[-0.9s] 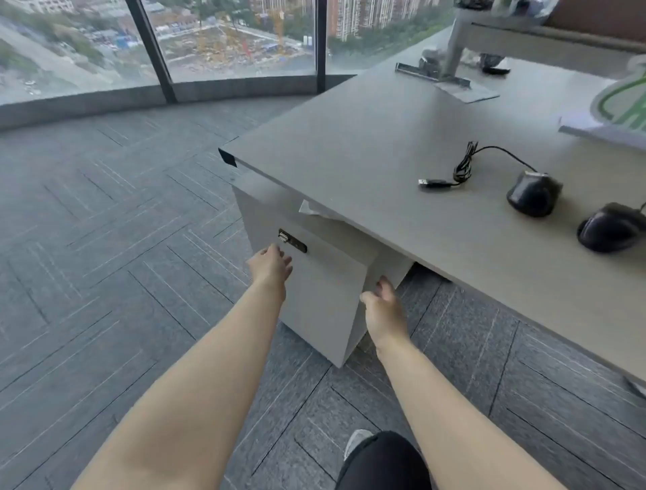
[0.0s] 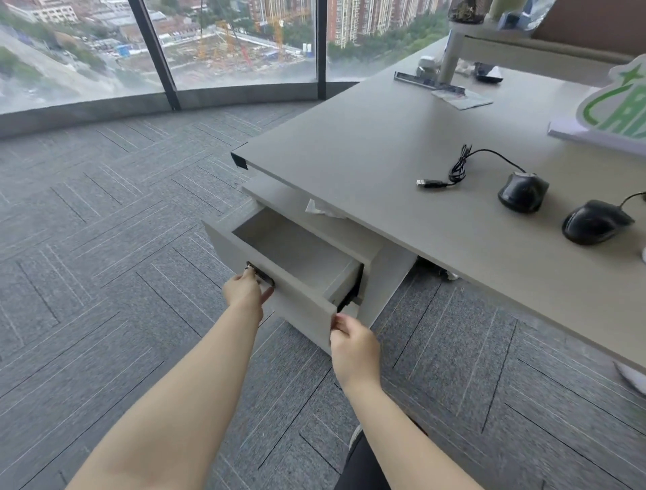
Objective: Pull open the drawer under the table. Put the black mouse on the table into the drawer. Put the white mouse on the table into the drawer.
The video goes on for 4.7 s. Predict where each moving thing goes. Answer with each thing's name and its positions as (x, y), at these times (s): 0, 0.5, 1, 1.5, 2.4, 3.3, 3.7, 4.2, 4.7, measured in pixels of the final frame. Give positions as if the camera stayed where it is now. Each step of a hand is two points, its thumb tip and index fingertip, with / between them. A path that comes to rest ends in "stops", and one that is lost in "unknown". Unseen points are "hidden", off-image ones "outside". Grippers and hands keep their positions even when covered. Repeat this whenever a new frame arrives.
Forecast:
light wooden drawer: (288, 265) (242, 320) (230, 310) stops
black wired mouse: (523, 192) (523, 192) (523, 192) (523, 192) (481, 98) (235, 287) (234, 291) (230, 305) (230, 305)
black wired mouse: (596, 222) (596, 222) (596, 222) (595, 223) (592, 123) (282, 278) (288, 323) (293, 302) (293, 302)
left hand: (255, 271)/(256, 272) (173, 341)/(179, 340) (113, 364)/(115, 356) (497, 210)/(492, 188) (487, 119)/(461, 81) (244, 293)/(231, 277) (243, 294)/(224, 282) (474, 226)/(475, 218) outside
right hand: (337, 333)/(323, 326) (271, 426)/(248, 417) (269, 426)/(254, 410) (600, 238)/(613, 206) (596, 135)/(607, 100) (284, 285)/(281, 269) (280, 300)/(286, 278) (584, 219)/(563, 205) outside

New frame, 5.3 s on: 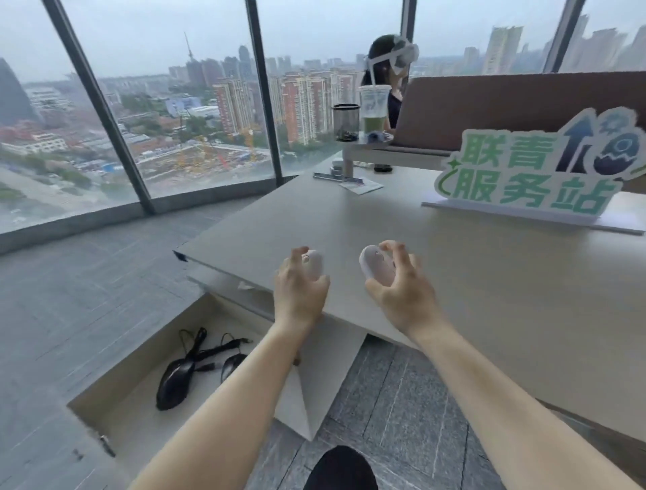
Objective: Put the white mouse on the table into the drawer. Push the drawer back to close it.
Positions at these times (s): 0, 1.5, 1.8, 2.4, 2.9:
light wooden drawer: (172, 389) (172, 389) (170, 398) (212, 346) (240, 324)
white wireless mouse: (312, 266) (114, 442) (114, 442) (114, 442) hidden
white wireless mouse: (378, 266) (175, 426) (175, 426) (175, 426) hidden
left hand: (321, 276)/(307, 252) (30, 437)/(37, 422) (67, 481)/(93, 465) (173, 374)/(182, 366) (224, 320)/(233, 319)
right hand: (369, 279)/(377, 248) (125, 482)/(148, 486) outside (220, 399)/(240, 393) (270, 338)/(294, 327)

